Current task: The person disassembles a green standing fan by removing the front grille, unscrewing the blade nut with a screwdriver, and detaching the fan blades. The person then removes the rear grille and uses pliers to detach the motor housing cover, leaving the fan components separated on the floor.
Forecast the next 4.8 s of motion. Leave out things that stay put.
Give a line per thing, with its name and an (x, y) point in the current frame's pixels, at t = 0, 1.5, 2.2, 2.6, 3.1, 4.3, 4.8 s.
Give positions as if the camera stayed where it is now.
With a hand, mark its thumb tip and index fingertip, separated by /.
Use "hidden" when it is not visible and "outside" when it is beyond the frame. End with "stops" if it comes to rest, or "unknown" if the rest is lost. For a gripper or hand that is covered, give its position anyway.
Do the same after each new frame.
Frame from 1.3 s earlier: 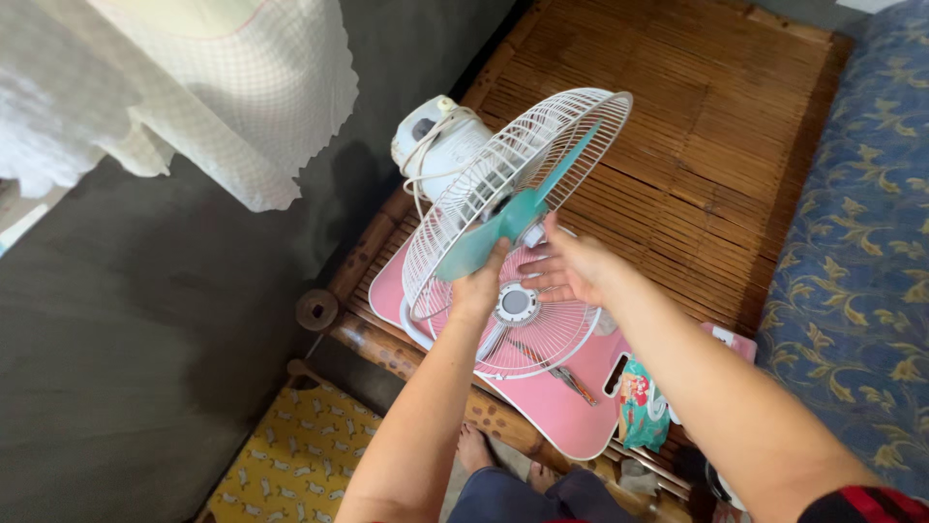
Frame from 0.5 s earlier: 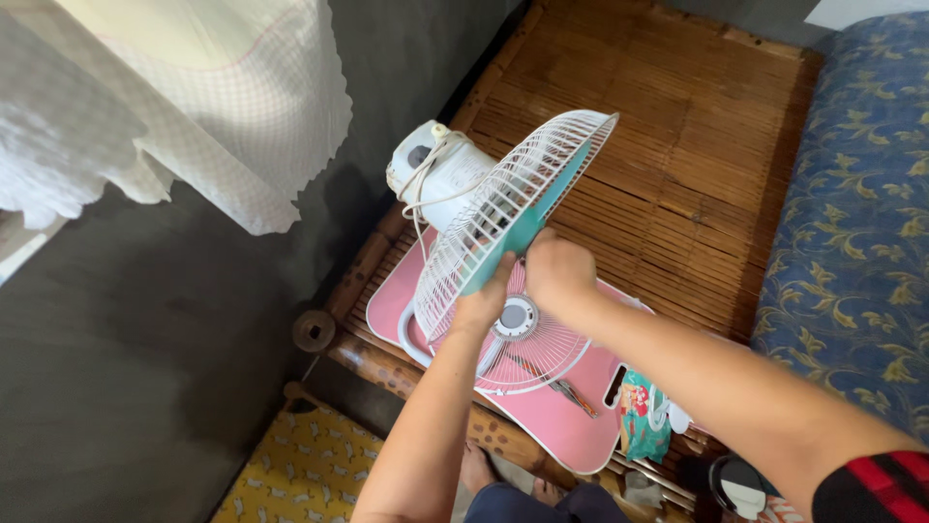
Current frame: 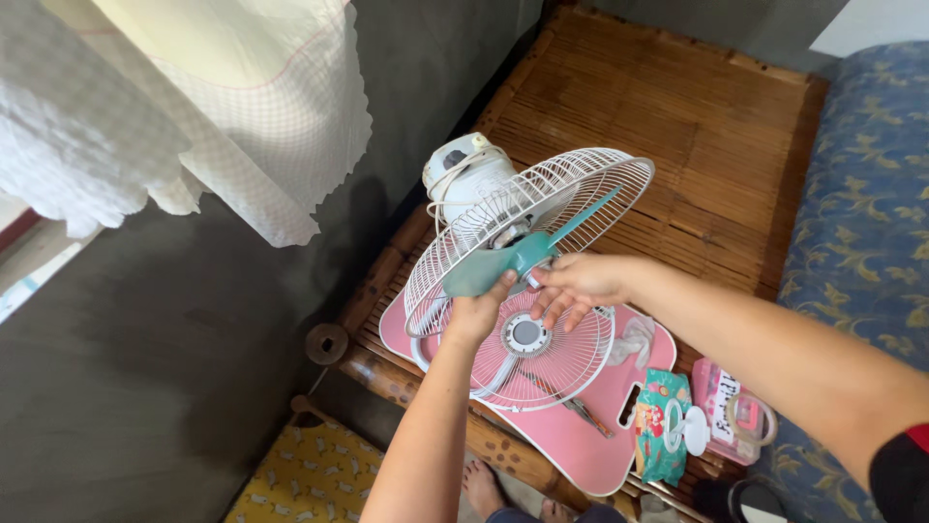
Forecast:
white blade nut: (536, 278) (540, 274) (522, 273) (519, 294) stops
white front fan grille: (525, 334) (525, 334) (525, 334) (515, 347) (541, 344) (591, 272) (520, 292)
left hand: (513, 271)/(510, 263) (522, 271)/(514, 257) (501, 267)/(497, 259) (540, 395)/(512, 363) (560, 405)/(570, 392) (428, 292)/(456, 318) (371, 243)/(383, 292)
right hand: (535, 269)/(537, 295) (543, 268)/(548, 296) (517, 278)/(541, 306) (532, 364)/(553, 348) (630, 351)/(621, 332) (683, 284)/(662, 301) (617, 313)/(581, 310)

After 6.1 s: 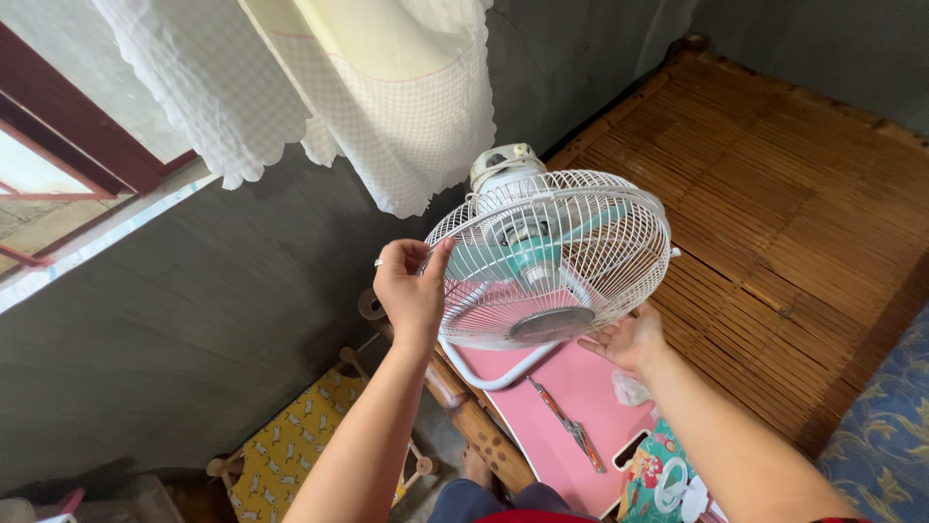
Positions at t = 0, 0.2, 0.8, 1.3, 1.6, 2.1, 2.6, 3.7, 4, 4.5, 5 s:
white fan with teal blades: (525, 232) (527, 234) (524, 232) (523, 235) (523, 237) (521, 234) (521, 234) (494, 257) (494, 264) (524, 252) (521, 252)
white front fan grille: (549, 283) (548, 277) (546, 269) (545, 271) (546, 271) (541, 268) (541, 268) (515, 295) (518, 303) (549, 291) (547, 288)
left hand: (449, 243)/(428, 256) (449, 247)/(427, 263) (426, 250)/(423, 238) (504, 302)/(434, 216) (510, 290)/(448, 217) (507, 285)/(447, 219) (513, 285)/(443, 219) (395, 315)/(422, 319) (413, 294)/(449, 305) (413, 272)/(431, 299) (423, 298)/(437, 288)
right hand: (638, 291)/(590, 303) (648, 275)/(611, 283) (671, 231)/(657, 228) (657, 226)/(645, 227) (663, 224)/(646, 231) (656, 218)/(642, 233) (654, 222)/(634, 223) (505, 228)/(506, 144) (486, 276)/(483, 205) (499, 278)/(501, 212) (505, 273)/(504, 208)

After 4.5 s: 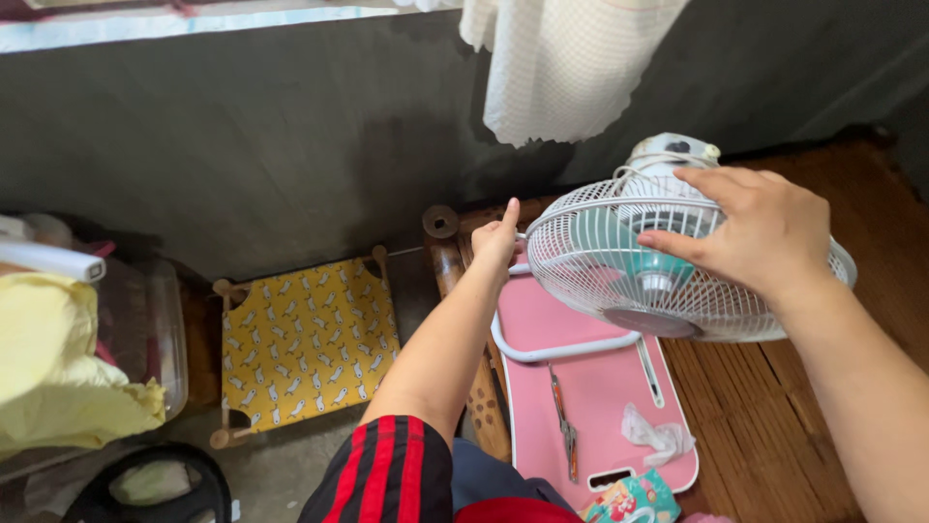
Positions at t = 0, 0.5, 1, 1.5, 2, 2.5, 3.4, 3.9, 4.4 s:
white fan with teal blades: (665, 232) (663, 231) (666, 230) (662, 232) (665, 234) (659, 214) (658, 245) (654, 241) (652, 235)
white front fan grille: (668, 283) (668, 279) (671, 279) (667, 280) (668, 283) (663, 253) (650, 294) (644, 290) (646, 282)
left hand: (516, 201)/(516, 236) (517, 229)/(528, 229) (520, 236)/(531, 239) (509, 235)/(559, 238) (521, 234)/(562, 236) (549, 315)/(587, 337) (591, 310)/(625, 313) (619, 271)/(661, 266) (615, 291)/(661, 291)
right hand: (645, 241)/(685, 177) (649, 240)/(688, 175) (659, 233)/(694, 186) (667, 204)/(694, 191) (665, 202)/(690, 183) (648, 200)/(673, 176) (643, 197)/(676, 167) (639, 194)/(671, 165) (647, 190)/(679, 162)

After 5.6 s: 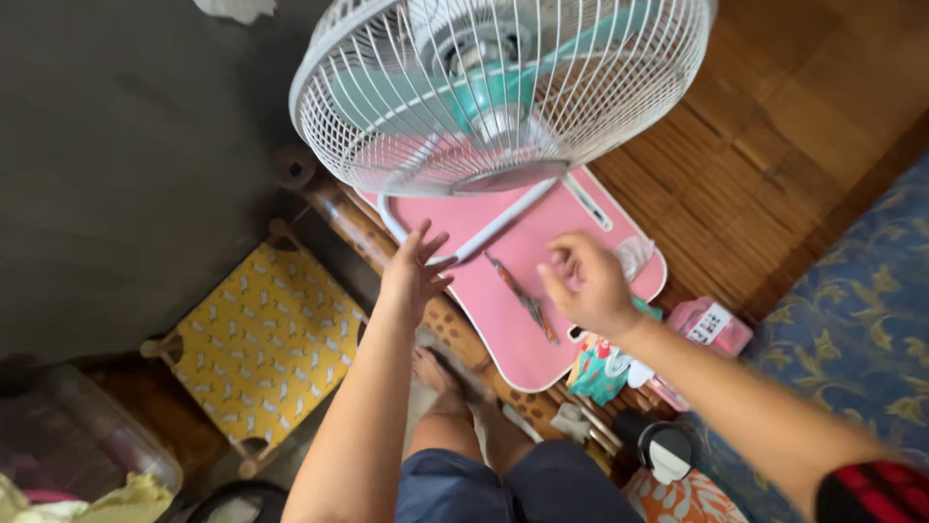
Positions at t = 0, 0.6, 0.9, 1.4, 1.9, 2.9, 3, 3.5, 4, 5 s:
orange-handled pliers and screwdriver: (524, 298) (519, 304) (538, 298) (473, 328) (468, 338) (518, 241) (525, 236) (570, 284) (677, 312) (567, 452)
crumpled white wet wipe: (633, 257) (633, 257) (633, 257) (633, 257) (592, 281) (919, 410) outside outside outside outside
left hand: (417, 232)/(427, 221) (501, 338)/(488, 325) (514, 352)/(500, 342) (498, 352)/(502, 356) (493, 370)/(492, 369) (569, 324)/(563, 283) (578, 333)/(572, 291) (651, 424)/(631, 355) (777, 478)/(742, 371) outside/(660, 511)
right hand: (543, 270)/(552, 248) (542, 345)/(545, 317) (548, 331)/(553, 318) (528, 360)/(522, 344) (603, 280)/(609, 269) (760, 301)/(786, 279) (869, 290)/(869, 275) outside outside outside

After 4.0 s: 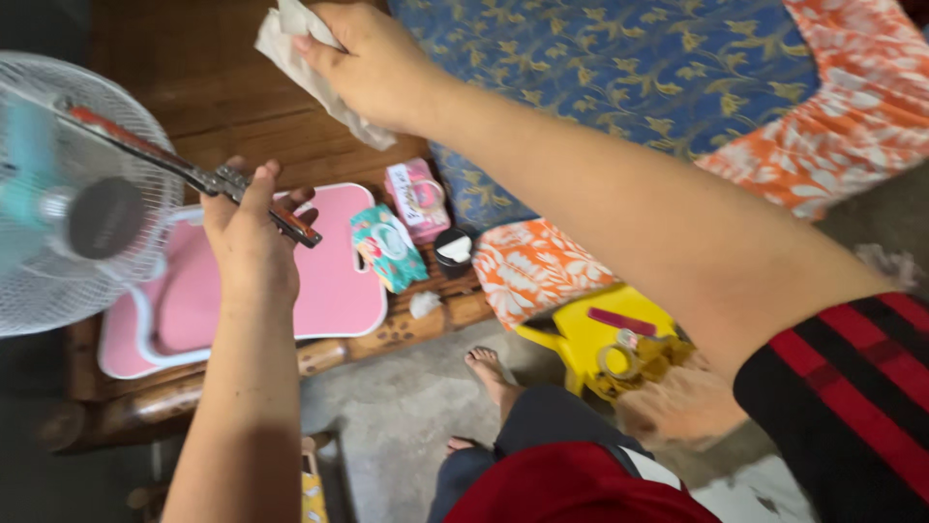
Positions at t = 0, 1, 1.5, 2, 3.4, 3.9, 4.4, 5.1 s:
orange-handled pliers and screwdriver: (196, 174) (239, 266) outside outside outside outside outside outside
crumpled white wet wipe: (312, 65) (380, 149) (258, 460) outside outside outside outside outside
left hand: (263, 175)/(236, 164) (288, 249)/(277, 234) outside outside outside outside outside outside
right hand: (293, 39)/(285, 8) (334, 105)/(350, 122) (162, 497)/(199, 475) outside outside outside outside outside

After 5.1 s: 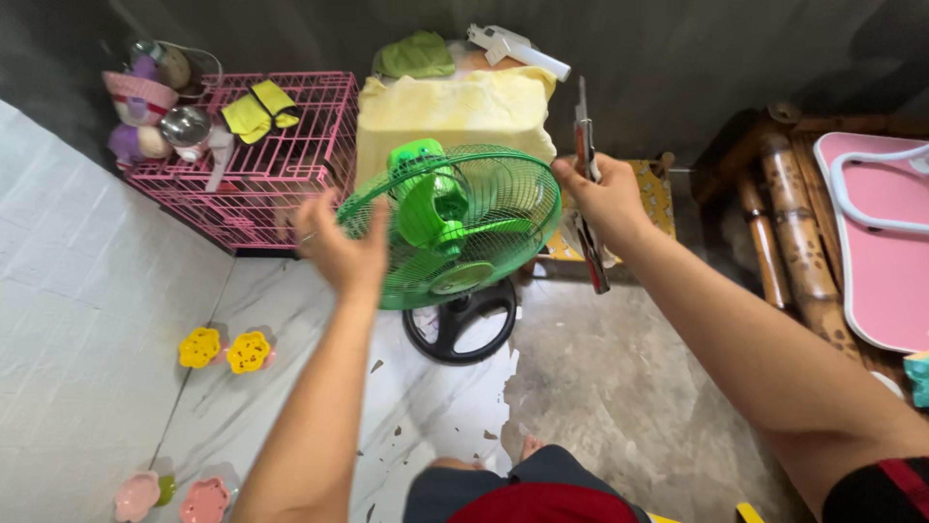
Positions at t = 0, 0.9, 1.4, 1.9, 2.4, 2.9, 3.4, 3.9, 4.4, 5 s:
orange-handled pliers and screwdriver: (586, 182) (601, 247) (725, 290) (753, 316) (764, 244) (693, 196) (692, 204) (706, 195) (694, 199) (785, 256)
crumpled white wet wipe: (581, 232) (581, 277) (695, 324) (731, 331) hidden hidden hidden hidden hidden (760, 278)
green standing fan: (447, 222) (468, 243) (562, 259) (577, 259) (591, 264) (578, 258) (572, 263) (583, 261) (579, 262) (600, 274)
left hand: (385, 205)/(331, 193) (328, 246)/(370, 245) (423, 235)/(456, 242) (443, 221)/(473, 230) (537, 200)/(534, 198) (550, 183)/(549, 190) (577, 194)/(559, 195) (536, 198)/(541, 199) (458, 220)/(438, 244) (472, 180)/(451, 196)
right hand: (558, 167)/(560, 174) (591, 201)/(585, 207) (718, 250)/(714, 255) (745, 269)/(732, 277) (730, 219)/(737, 200) (654, 222)/(664, 205) (650, 230)/(663, 216) (662, 220)/(676, 207) (652, 220)/(669, 206) (749, 203)/(745, 208)

